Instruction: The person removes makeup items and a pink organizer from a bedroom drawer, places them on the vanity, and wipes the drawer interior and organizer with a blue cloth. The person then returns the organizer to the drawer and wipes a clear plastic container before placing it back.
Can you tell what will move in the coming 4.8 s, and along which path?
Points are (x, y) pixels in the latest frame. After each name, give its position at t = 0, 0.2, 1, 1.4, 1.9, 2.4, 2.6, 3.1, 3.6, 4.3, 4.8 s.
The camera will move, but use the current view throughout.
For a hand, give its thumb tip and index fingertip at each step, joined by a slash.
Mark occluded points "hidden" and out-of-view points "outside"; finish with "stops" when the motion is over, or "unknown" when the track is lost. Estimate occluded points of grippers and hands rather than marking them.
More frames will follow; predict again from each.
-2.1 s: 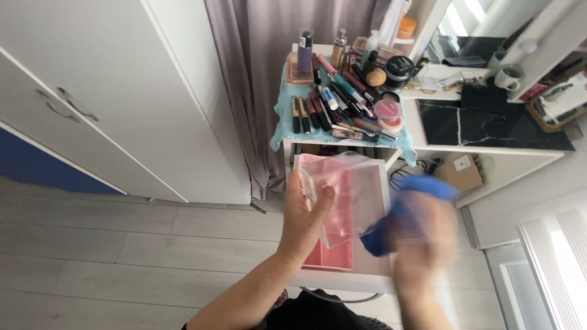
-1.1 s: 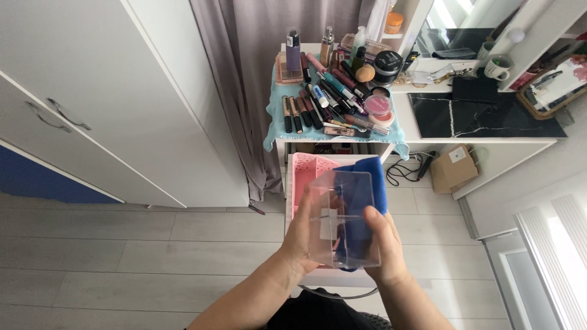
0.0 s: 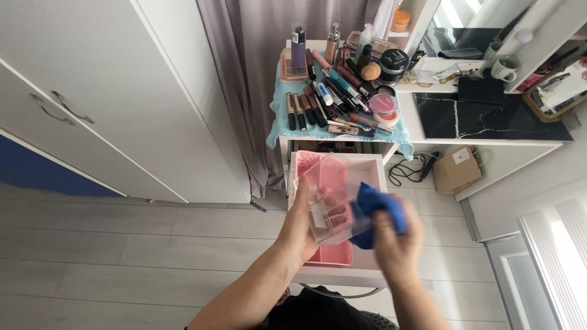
clear plastic container: (332, 200) (315, 193) (370, 190) (366, 188) (365, 187) (364, 187) (364, 178) stops
blue cloth: (376, 215) (416, 236) (385, 228) (377, 221) (375, 232) (373, 233) (376, 225) (345, 212) (339, 230) (338, 212) (365, 222)
left hand: (301, 179)/(329, 190) (284, 175)/(307, 176) (314, 190)/(316, 181) (313, 198)/(310, 184) (317, 203)/(314, 190) (319, 203)/(316, 189) (326, 205)/(321, 188) (331, 195)/(329, 202) (331, 194)/(343, 191) (336, 196)/(341, 200) (300, 125)/(296, 123)
right hand: (381, 211)/(380, 198) (439, 217)/(411, 213) (367, 222)/(377, 221) (360, 214)/(368, 212) (358, 212)/(366, 213) (355, 212)/(363, 198) (363, 203)/(370, 189) (355, 224)/(346, 207) (365, 209)/(330, 204) (343, 217)/(348, 199) (372, 201)/(362, 204)

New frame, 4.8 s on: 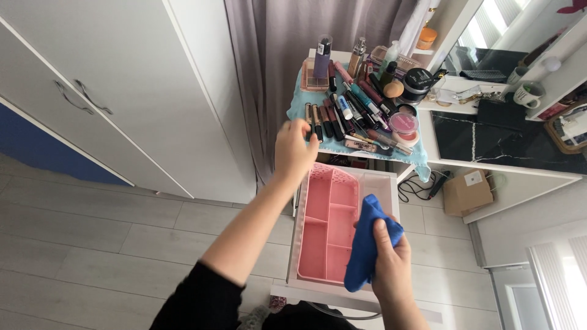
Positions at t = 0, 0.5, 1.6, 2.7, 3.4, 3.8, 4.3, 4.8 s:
blue cloth: (371, 242) (380, 246) (359, 209) (389, 230) (383, 228) (387, 231) (382, 235) (375, 236)
beige concealer tube with black cap: (308, 119) (308, 118) (345, 197) (339, 195) (359, 219) (354, 228) (354, 223) (361, 221)
left hand: (312, 135)/(308, 132) (308, 134)/(301, 129) (339, 183)/(357, 187) (334, 184)/(349, 189) (362, 220)/(358, 232) (367, 234)/(360, 234) (362, 226)/(356, 222) (366, 221)/(362, 232)
right hand: (380, 221)/(369, 222) (390, 226)/(384, 221) (350, 210)/(358, 186) (398, 221)/(408, 195) (363, 208)/(377, 196) (376, 206)/(385, 205) (372, 204)/(377, 205) (372, 205)/(374, 205)

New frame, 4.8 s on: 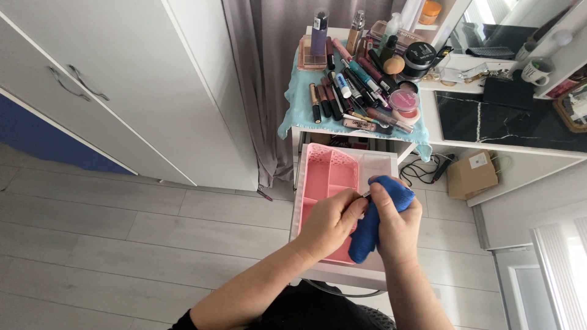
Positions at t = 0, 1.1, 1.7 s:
blue cloth: (377, 215) (402, 230) (403, 230)
beige concealer tube with black cap: (362, 198) (369, 151) (368, 158)
left hand: (367, 200)/(364, 212) (375, 153)/(372, 151) (372, 162)/(364, 160)
right hand: (373, 184)/(376, 185) (422, 205)/(413, 200) (422, 204)/(413, 202)

